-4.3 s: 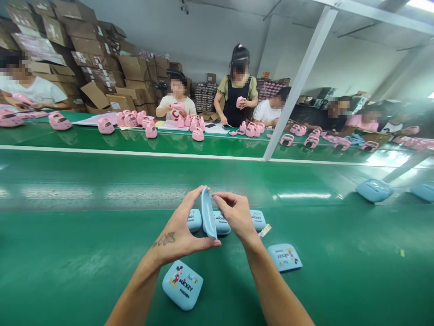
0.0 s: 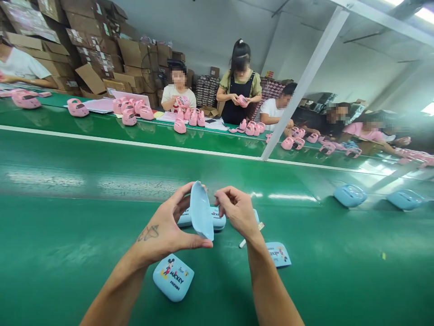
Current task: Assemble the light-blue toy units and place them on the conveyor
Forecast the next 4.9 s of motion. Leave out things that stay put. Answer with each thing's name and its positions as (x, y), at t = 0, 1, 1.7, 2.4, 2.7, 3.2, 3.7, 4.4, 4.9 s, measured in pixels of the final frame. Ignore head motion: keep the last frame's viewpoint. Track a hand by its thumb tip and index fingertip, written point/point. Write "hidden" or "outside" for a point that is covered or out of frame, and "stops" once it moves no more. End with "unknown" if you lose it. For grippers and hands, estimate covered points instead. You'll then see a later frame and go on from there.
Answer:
light-blue curved Mickey cover: (201, 211) (218, 218) (218, 216) (195, 198) (187, 189) (194, 195) (195, 214) (204, 225) (206, 226)
left hand: (212, 245)/(202, 184) (229, 239)/(223, 193) (229, 242)/(220, 191) (187, 199)/(199, 175) (169, 173)/(195, 185) (193, 187)/(203, 187) (207, 197)/(210, 184) (208, 191)/(218, 186) (214, 196)/(223, 195)
right hand: (216, 193)/(216, 200) (216, 198)/(217, 203) (217, 196)/(219, 201) (231, 185)/(235, 201) (211, 301)/(194, 307) (201, 206)/(198, 202) (214, 196)/(210, 203) (212, 195)/(206, 195) (215, 197)/(209, 199)

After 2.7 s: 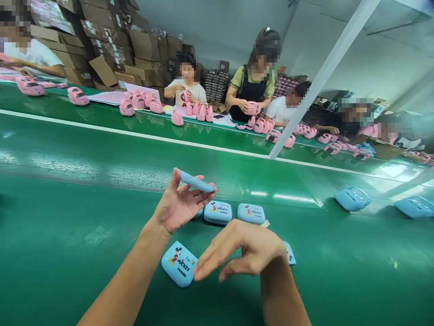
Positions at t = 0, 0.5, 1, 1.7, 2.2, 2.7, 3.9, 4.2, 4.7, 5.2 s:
light-blue curved Mickey cover: (196, 182) (203, 188) (203, 207) (211, 217) (212, 219) (209, 217) (213, 215) (192, 190) (178, 181) (190, 181)
light-blue curved Mickey cover: (180, 264) (180, 264) (180, 264) (180, 264) (180, 264) (180, 264) (180, 264) (180, 264) (180, 264) (229, 243)
left hand: (180, 165)/(203, 179) (202, 180)/(211, 181) (215, 191)/(218, 179) (216, 186)/(226, 181) (222, 190)/(229, 191) (221, 190)/(227, 191) (220, 189)/(227, 192) (192, 169)/(196, 172) (171, 162)/(176, 163) (186, 166)/(191, 167)
right hand: (218, 287)/(202, 290) (210, 199)/(207, 195) (222, 190)/(218, 197) (220, 190)/(213, 189) (222, 191)/(216, 194) (221, 191)/(216, 193) (222, 189)/(218, 191) (238, 191)/(233, 197) (182, 312)/(182, 280) (235, 252)/(223, 238)

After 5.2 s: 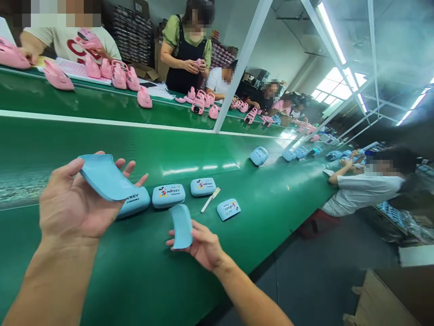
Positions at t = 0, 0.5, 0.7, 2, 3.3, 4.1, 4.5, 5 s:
light-blue curved Mickey cover: (107, 177) (116, 178) (133, 177) (167, 183) (225, 213) (204, 234) (242, 210) (227, 204)
light-blue curved Mickey cover: (181, 226) (241, 200) (232, 206) (232, 204) (239, 204) (239, 204) (239, 204) hidden
left hand: (92, 158)/(103, 158) (103, 157)/(113, 157) (136, 164)/(124, 153) (181, 189)/(169, 168) (189, 222)/(200, 213) (166, 275)/(172, 262) (166, 275)/(171, 262) (168, 274)/(173, 258)
right hand: (188, 232)/(176, 224) (241, 211)/(240, 196) (241, 215)/(232, 196) (227, 214)/(233, 193) (232, 204)/(233, 215) (203, 239)/(196, 211) (253, 202)/(237, 198) (233, 193)/(238, 196)

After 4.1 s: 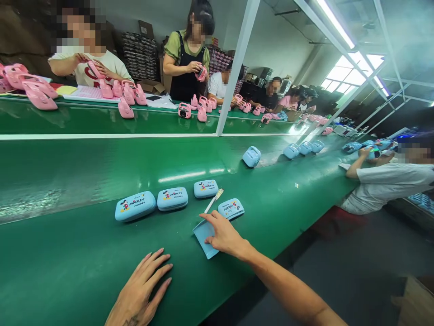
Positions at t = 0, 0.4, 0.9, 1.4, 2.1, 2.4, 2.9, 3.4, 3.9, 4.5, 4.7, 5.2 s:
light-blue curved Mickey cover: (205, 238) (243, 213) (229, 207) (231, 206) (227, 207) (227, 208) (233, 203) stops
light-blue toy speaker body with handle: (252, 157) (252, 157) (252, 157) (252, 157) (252, 157) (252, 157) (241, 157) (240, 164) hidden hidden hidden outside
light-blue Mickey front shell: (135, 205) (135, 205) (135, 205) (135, 205) (135, 205) (135, 205) (135, 205) (135, 205) (135, 205) (132, 208) (113, 211) (45, 302)
left hand: (168, 280)/(174, 267) (168, 280)/(173, 267) (169, 280)/(175, 264) (169, 279)/(174, 264) (168, 281)/(173, 265) (169, 280)/(173, 264) (168, 278)/(172, 266) (163, 278)/(169, 264) (157, 316)/(134, 273) outside outside outside
right hand: (205, 243)/(198, 216) (253, 204)/(237, 201) (234, 196)/(241, 198) (245, 212)/(225, 195) (219, 213)/(229, 196) (227, 220)/(223, 197) (245, 160)/(246, 150) (235, 149)/(237, 147) (130, 261)/(133, 238) (137, 219)/(114, 211) (104, 232)/(101, 210) (63, 316)/(35, 281)

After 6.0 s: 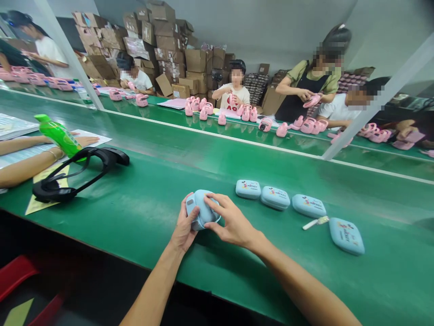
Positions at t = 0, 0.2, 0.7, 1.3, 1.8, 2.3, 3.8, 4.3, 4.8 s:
light-blue toy speaker body with handle: (200, 210) (200, 211) (203, 214) (204, 215) (204, 214) (205, 217) (201, 217) (208, 215) (208, 215)
light-blue Mickey front shell: (208, 206) (208, 207) (209, 213) (206, 216) (198, 213) (198, 217) (190, 218) (206, 217) (212, 217)
left hand: (199, 205)/(193, 195) (200, 207)/(194, 195) (201, 208)/(196, 196) (202, 209)/(199, 198) (193, 205)/(202, 197) (190, 213)/(195, 196) (177, 214)/(194, 195) (204, 211)/(196, 197) (212, 212)/(198, 197)
right hand: (205, 228)/(201, 198) (201, 234)/(198, 204) (205, 242)/(205, 196) (205, 246)/(202, 198) (211, 240)/(207, 192) (205, 247)/(206, 191) (211, 228)/(209, 191) (205, 248)/(203, 196) (210, 246)/(204, 199)

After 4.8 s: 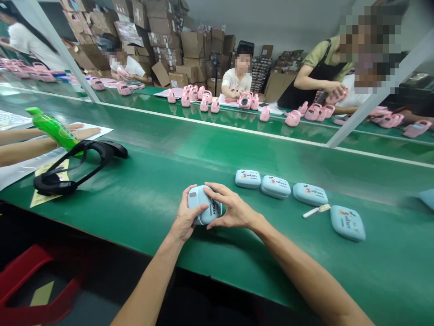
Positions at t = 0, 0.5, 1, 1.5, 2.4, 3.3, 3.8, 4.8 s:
light-blue Mickey front shell: (210, 206) (212, 206) (211, 207) (210, 208) (203, 211) (203, 210) (204, 211) hidden
left hand: (209, 202)/(196, 187) (211, 199)/(197, 187) (210, 200)/(197, 188) (209, 199)/(195, 189) (182, 184)/(197, 191) (177, 187)/(192, 191) (175, 188)/(186, 191) (217, 219)/(213, 195)
right hand: (208, 234)/(201, 189) (210, 231)/(202, 188) (210, 232)/(201, 189) (205, 234)/(199, 188) (201, 218)/(208, 181) (222, 182)/(207, 190) (219, 180)/(204, 185) (214, 213)/(219, 186)

